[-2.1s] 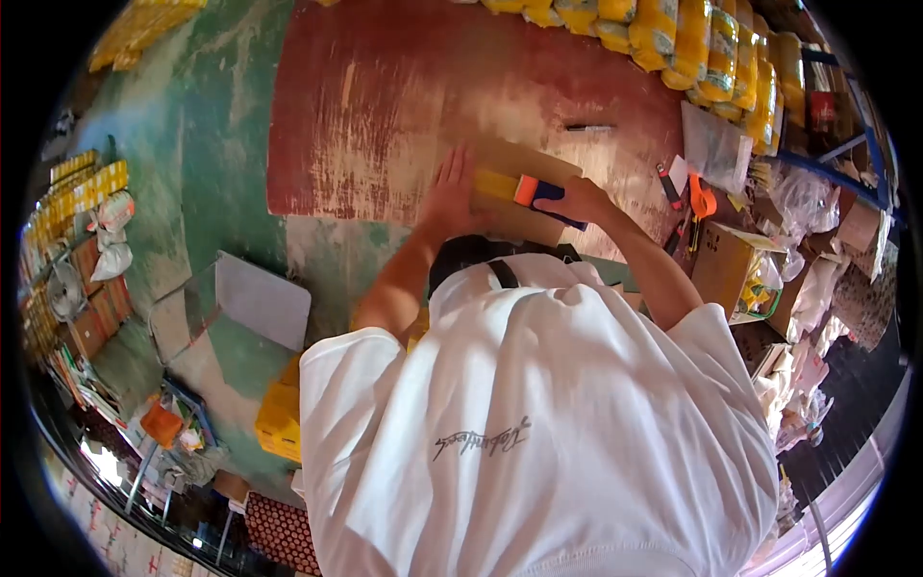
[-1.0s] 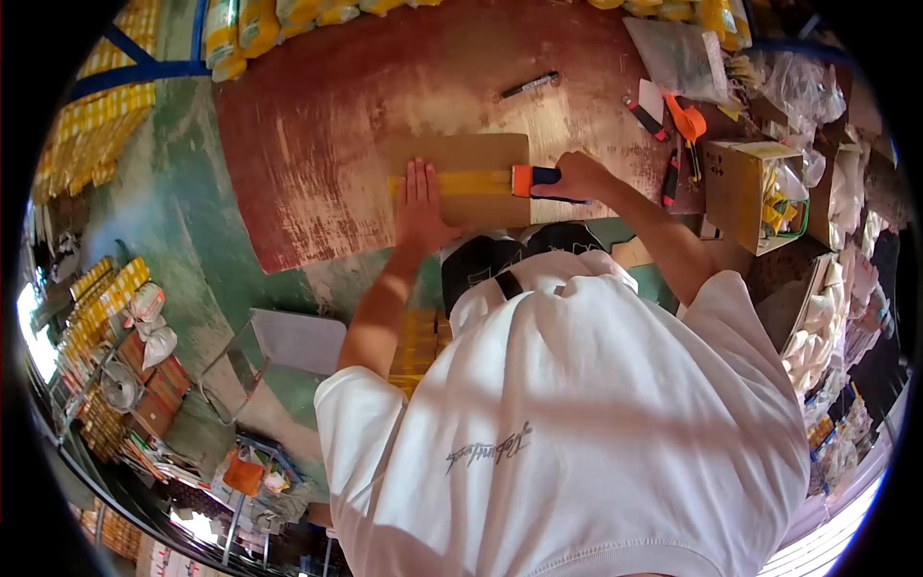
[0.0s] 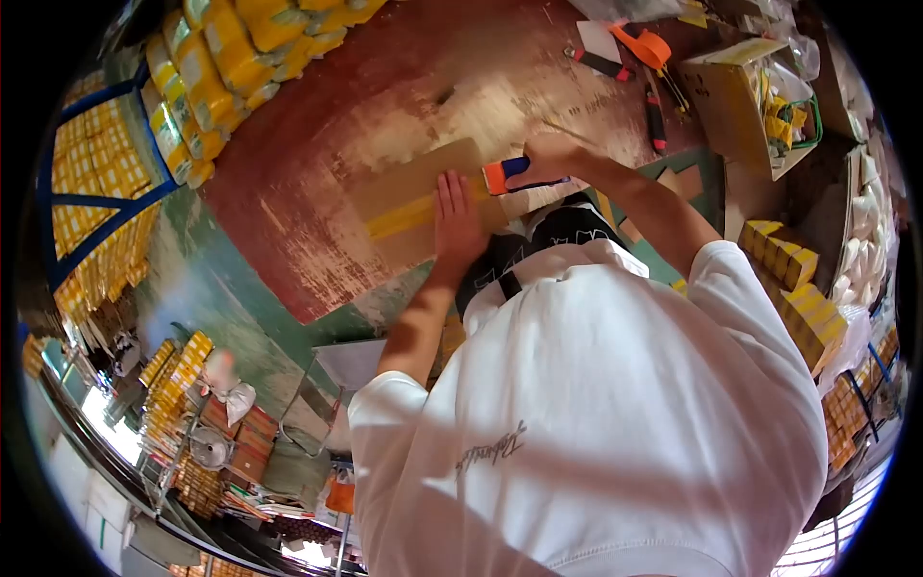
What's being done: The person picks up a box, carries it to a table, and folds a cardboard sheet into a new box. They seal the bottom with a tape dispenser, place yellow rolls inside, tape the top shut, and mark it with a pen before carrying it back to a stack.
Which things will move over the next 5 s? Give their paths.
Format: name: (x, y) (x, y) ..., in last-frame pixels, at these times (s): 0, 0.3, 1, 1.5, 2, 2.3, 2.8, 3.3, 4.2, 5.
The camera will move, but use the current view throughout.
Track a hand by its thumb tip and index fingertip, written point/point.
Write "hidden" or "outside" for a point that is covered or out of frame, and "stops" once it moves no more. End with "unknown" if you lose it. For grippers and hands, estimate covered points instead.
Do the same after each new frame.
cardboard box with yellow tape: (427, 205) (422, 200) (422, 187) (416, 191) (396, 212) (389, 215) (372, 225) (374, 213) (375, 191) (340, 176)
orange and blue tape dispenser: (511, 175) (518, 167) (486, 119) (512, 165) (442, 156) (452, 192) (438, 204) (490, 226) (455, 210) (387, 158)
left hand: (482, 221)/(460, 175) (484, 222)/(461, 166) (438, 145)/(430, 138) (420, 149)/(416, 145) (373, 193)/(366, 197) (367, 194)/(361, 201) (381, 255)/(396, 245) (379, 234)/(392, 219) (370, 181)/(390, 173) (377, 209)/(308, 204)
right hand: (513, 187)/(542, 168) (521, 179)/(543, 176) (464, 101)/(480, 124) (503, 141)/(497, 169) (430, 132)/(429, 154) (438, 171)/(454, 197) (418, 181)/(437, 205) (473, 209)/(484, 234) (453, 185)/(453, 214) (386, 130)/(377, 152)

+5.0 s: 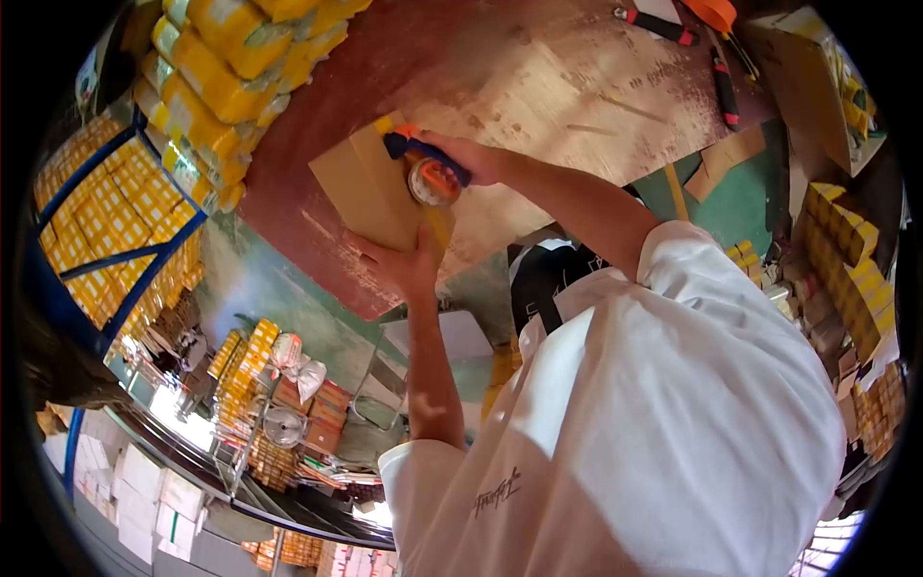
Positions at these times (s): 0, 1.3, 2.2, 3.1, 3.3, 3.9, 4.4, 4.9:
cardboard box with yellow tape: (378, 190) (401, 227) (406, 205) (396, 219) (396, 219) (395, 212) (390, 244) (360, 313)
orange and blue tape dispenser: (427, 163) (482, 203) (483, 179) (527, 250) (582, 177) (535, 192) (463, 257) (420, 285)
left hand: (425, 225)/(348, 231) (370, 259)/(386, 213) (413, 254)/(365, 220) (460, 228)/(493, 205) (397, 237)/(436, 176) (404, 265)/(345, 243) (424, 266)/(383, 269) (397, 270)/(405, 259)
right hand: (420, 132)/(414, 158) (456, 191)/(490, 199) (467, 147)/(480, 176) (489, 243)/(517, 242) (568, 160)/(584, 183) (538, 179)/(541, 187) (463, 276)/(480, 255) (422, 305)/(454, 270)

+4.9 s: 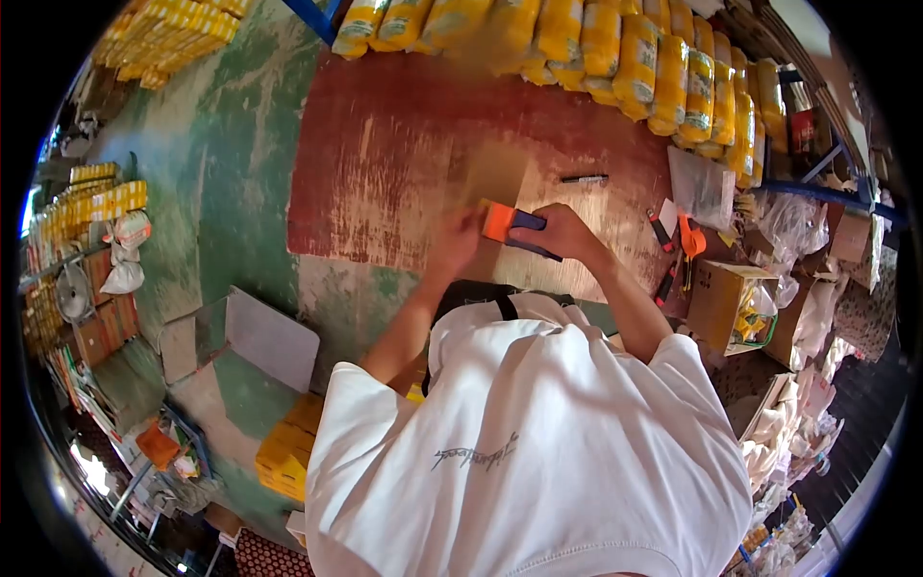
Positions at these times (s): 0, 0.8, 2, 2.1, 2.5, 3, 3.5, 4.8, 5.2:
cardboard box with yellow tape: (486, 195) (486, 195) (447, 198) (447, 199) (451, 236) (496, 203) (513, 199) (518, 187) (516, 191)
orange and blue tape dispenser: (515, 228) (545, 228) (474, 201) (477, 198) (506, 209) (521, 192) (537, 250) (554, 216) (500, 256)
left hand: (479, 211)/(478, 213) (452, 211)/(431, 205) (443, 217)/(415, 162) (443, 215)/(415, 165) (466, 176)/(459, 189) (490, 196)/(467, 154) (518, 187)/(488, 145) (506, 213)/(536, 159) (525, 217)/(516, 159)
right hand: (515, 237)/(537, 240) (540, 231)/(556, 242) (464, 204)/(493, 215) (467, 194)/(492, 204) (496, 179)/(501, 202) (514, 165)/(526, 190) (538, 221)/(528, 244) (553, 194)/(554, 214) (508, 233)/(495, 248)

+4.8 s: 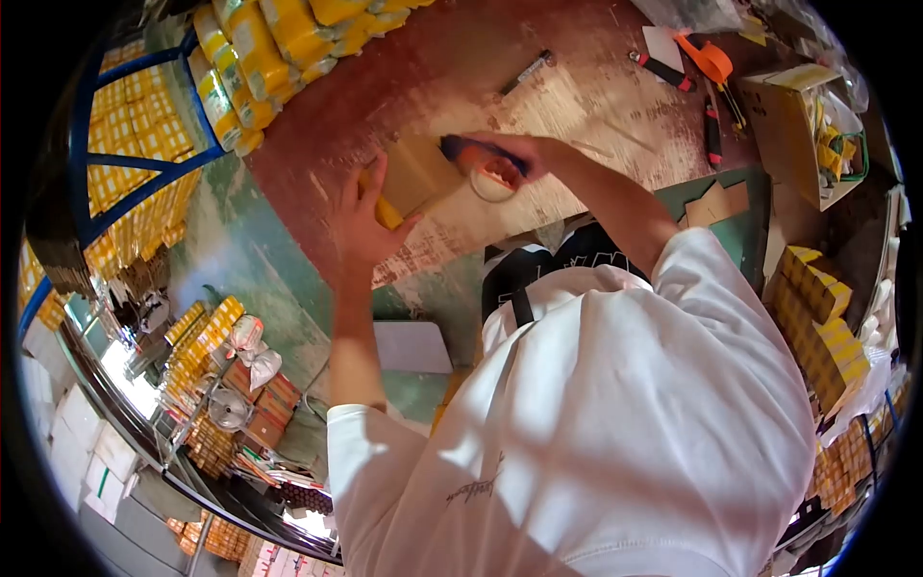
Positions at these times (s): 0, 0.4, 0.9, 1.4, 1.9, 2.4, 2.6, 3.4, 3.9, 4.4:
cardboard box with yellow tape: (411, 177) (415, 181) (397, 215) (402, 201) (416, 170) (418, 167) (392, 184) stops
orange and blue tape dispenser: (486, 163) (475, 227) (470, 198) (476, 184) (529, 229) (429, 306) (445, 288) (557, 173) (405, 247) (396, 240)
left hand: (415, 215)/(385, 155) (435, 206)/(366, 175) (390, 256)/(351, 204) (377, 234)/(401, 196) (418, 206)/(372, 151) (427, 202)/(365, 153) (492, 251)/(467, 209) (332, 286)/(332, 266) (380, 247)/(389, 231) (358, 242)/(365, 233)
right hand: (468, 140)/(484, 160) (468, 200)/(465, 222) (449, 172)/(473, 192) (450, 162)/(480, 178) (507, 196)/(516, 223) (402, 313)/(432, 313) (429, 252)/(439, 261) (548, 187)/(561, 170) (408, 271)/(415, 219) (395, 260)/(435, 220)

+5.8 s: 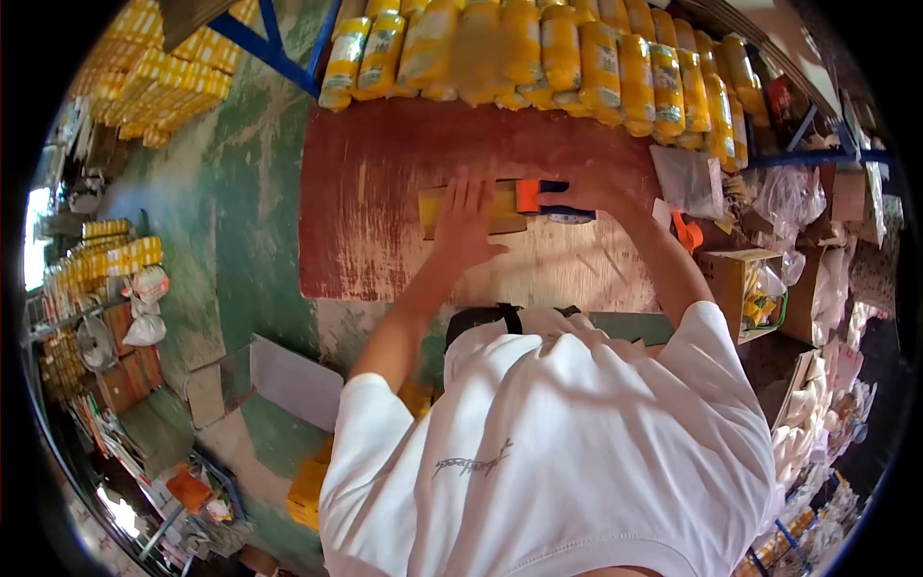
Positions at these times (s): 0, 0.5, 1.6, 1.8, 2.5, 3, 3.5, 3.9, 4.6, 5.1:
cardboard box with yellow tape: (473, 209) (519, 218) (472, 238) (483, 240) (514, 243) (482, 245) (478, 241) (484, 236) (511, 252) (452, 252)
orange and blue tape dispenser: (548, 199) (585, 220) (522, 238) (549, 239) (571, 248) (466, 240) (526, 232) (551, 235) (520, 234) (493, 247)
left hand: (506, 235)/(492, 175) (540, 253)/(543, 185) (470, 266)/(452, 209) (478, 264)/(472, 212) (539, 267)/(544, 214) (478, 267)/(452, 204) (489, 273)/(484, 206) (510, 262)/(516, 206) (492, 263)/(488, 201) (423, 268)/(406, 216)
right hand: (538, 198)/(543, 173) (596, 226)/(605, 225) (508, 248)/(543, 232) (540, 244)/(571, 231) (595, 256)/(607, 255) (478, 253)/(506, 232) (538, 246)/(556, 209) (571, 243)/(588, 242) (536, 234)/(562, 236) (486, 252)/(520, 240)

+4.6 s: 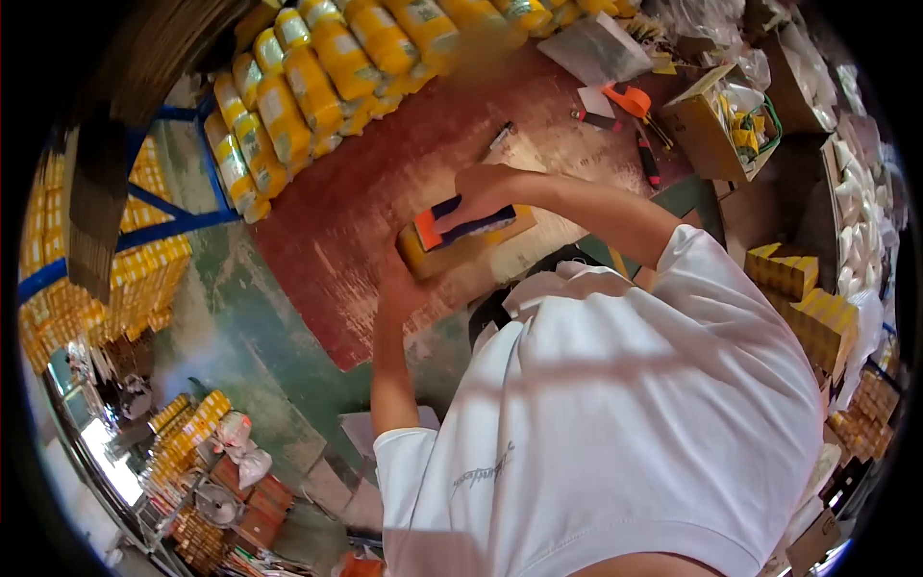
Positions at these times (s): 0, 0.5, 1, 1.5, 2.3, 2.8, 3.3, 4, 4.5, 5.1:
cardboard box with yellow tape: (461, 241) (417, 271) (417, 268) (429, 264) (425, 259) (429, 268) (440, 244) (422, 236) (426, 238) (433, 245)
orange and blue tape dispenser: (454, 224) (440, 248) (476, 235) (507, 224) (539, 194) stops
black marker pen: (499, 140) (499, 140) (499, 140) (499, 140) (499, 140) (499, 140) (499, 140) (481, 192) (486, 230) (447, 201)
left hand: (442, 269)/(397, 223) (399, 303)/(358, 271) (443, 288)/(401, 247) (487, 251)/(477, 214) (477, 270)/(475, 258) (395, 310)/(398, 299) (492, 302)/(485, 289) (467, 227)/(443, 203) (468, 259)/(456, 250) (442, 287)/(434, 285)
right hand: (441, 231)/(478, 208) (427, 266)/(455, 231) (465, 249)/(499, 218) (505, 232)/(526, 215) (538, 212)/(547, 198) (441, 220)/(434, 229) (415, 186)/(413, 183) (486, 199)/(485, 195) (469, 229)/(474, 232) (442, 206)/(446, 199)

